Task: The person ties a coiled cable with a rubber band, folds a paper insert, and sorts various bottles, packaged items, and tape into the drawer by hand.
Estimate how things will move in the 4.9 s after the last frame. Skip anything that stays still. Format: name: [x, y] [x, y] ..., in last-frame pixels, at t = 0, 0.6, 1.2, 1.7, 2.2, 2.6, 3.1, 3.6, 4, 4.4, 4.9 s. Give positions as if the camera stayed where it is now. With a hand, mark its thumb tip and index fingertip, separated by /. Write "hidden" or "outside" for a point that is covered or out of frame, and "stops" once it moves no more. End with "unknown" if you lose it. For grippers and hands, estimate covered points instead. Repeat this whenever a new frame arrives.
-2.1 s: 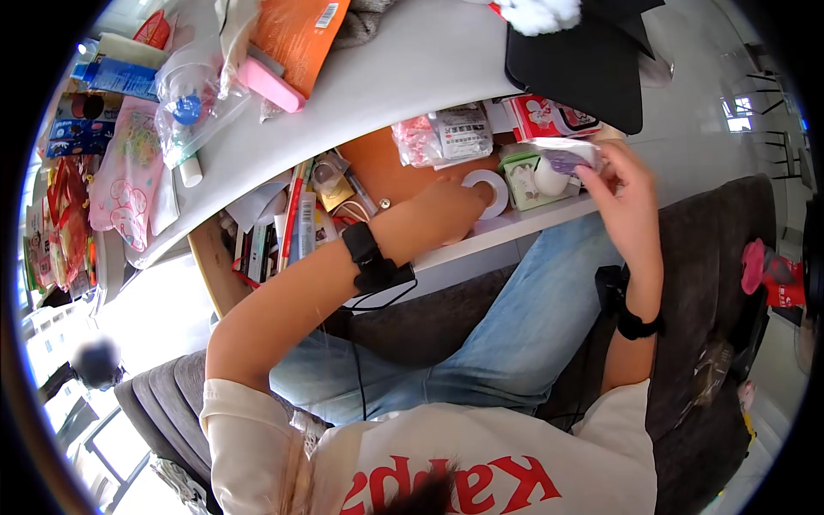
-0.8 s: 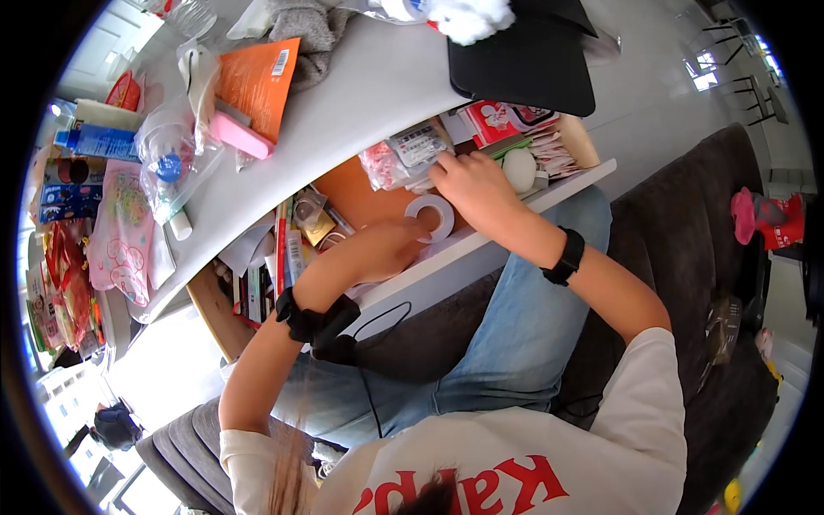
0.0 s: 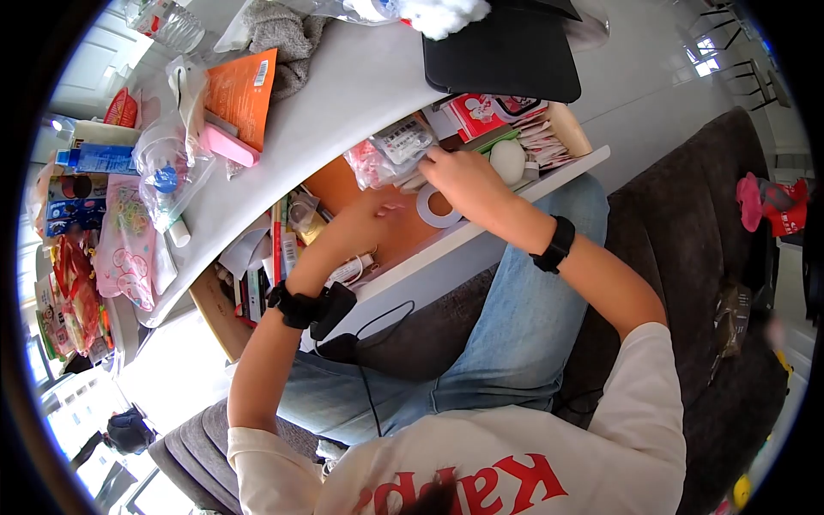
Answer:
purple patterned packet: [413, 182] [426, 180] [457, 192] [457, 194] [453, 192] [494, 174] stops
white rounded case and small white bottle: [509, 161] [509, 161] [509, 161] [509, 161] [498, 175] [561, 150] [529, 151] [506, 159] [502, 155] [511, 169] [518, 167]
left hand: [392, 222]/[409, 199] [424, 197]/[409, 185] [439, 195]/[424, 215] [439, 197]/[420, 218] [437, 195]/[419, 217] [483, 174]/[469, 203] [490, 171]/[473, 197] [473, 168]/[469, 195] [478, 181]/[469, 204] [497, 179]/[485, 157] [499, 171]/[499, 153]
right hand: [441, 180]/[437, 173] [461, 169]/[442, 161] [518, 158]/[491, 155] [513, 159]/[483, 163] [512, 169]/[488, 170] [563, 160]/[548, 126] [536, 167]/[517, 132] [522, 181]/[491, 142] [522, 154]/[503, 134] [534, 163]/[524, 154] [543, 170]/[540, 162]

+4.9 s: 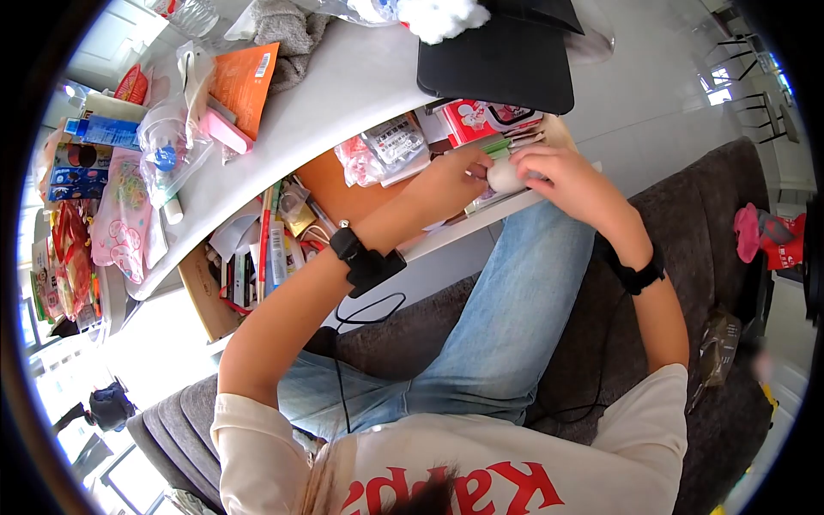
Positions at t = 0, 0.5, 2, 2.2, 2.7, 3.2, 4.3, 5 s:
white tape roll: [427, 213] [427, 213] [405, 218] [409, 214] [418, 205] [426, 197] stops
flat red package: [265, 236] [265, 236] [265, 236] [265, 236] [257, 238] [257, 251] [260, 223] [260, 223]
clear glue bottle with blue cap: [277, 250] [277, 250] [277, 250] [277, 250] [277, 250] [277, 250] [249, 222] [232, 292]
light blue bottle with white cap: hidden hidden hidden hidden [230, 270] [230, 270] [220, 271] [222, 303]
left hand: [484, 178]/[487, 161] [456, 177]/[460, 176] [298, 230]/[309, 221] [268, 277]/[277, 260] [261, 291]/[265, 272] [230, 292]/[232, 279] [223, 282]/[212, 260] [200, 300]/[224, 259]
right hand: [528, 181]/[525, 173] [501, 156]/[481, 145] [383, 214]/[369, 208] [379, 227]/[371, 216] [381, 226]/[379, 214] [274, 253]/[281, 240] [243, 247]/[239, 227] [225, 290]/[230, 277]

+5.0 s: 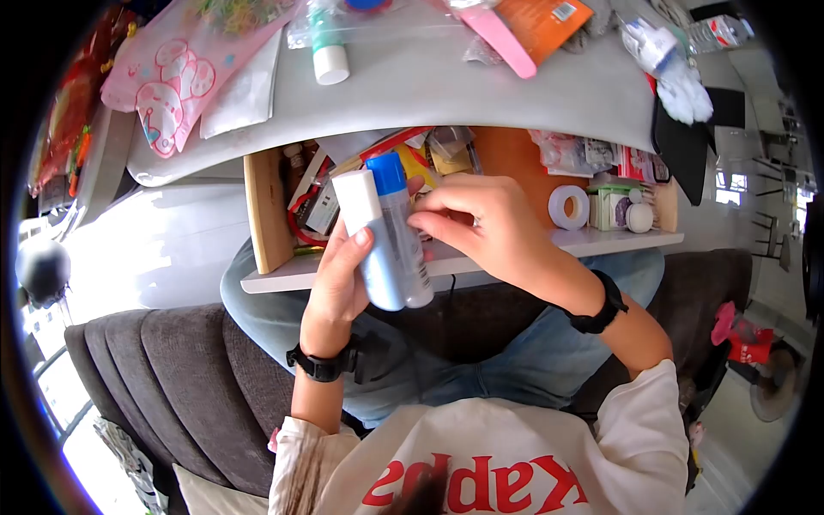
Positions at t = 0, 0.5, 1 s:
clear glue bottle with blue cap: [400, 229] [321, 212] [330, 209]
light blue bottle with white cap: [369, 239] [305, 238] [314, 234]
left hand: [367, 227]/[388, 175] [273, 235]/[321, 162] [291, 224]/[330, 164]
right hand: [422, 228]/[431, 211] [492, 227]/[480, 206] [471, 229]/[470, 206]

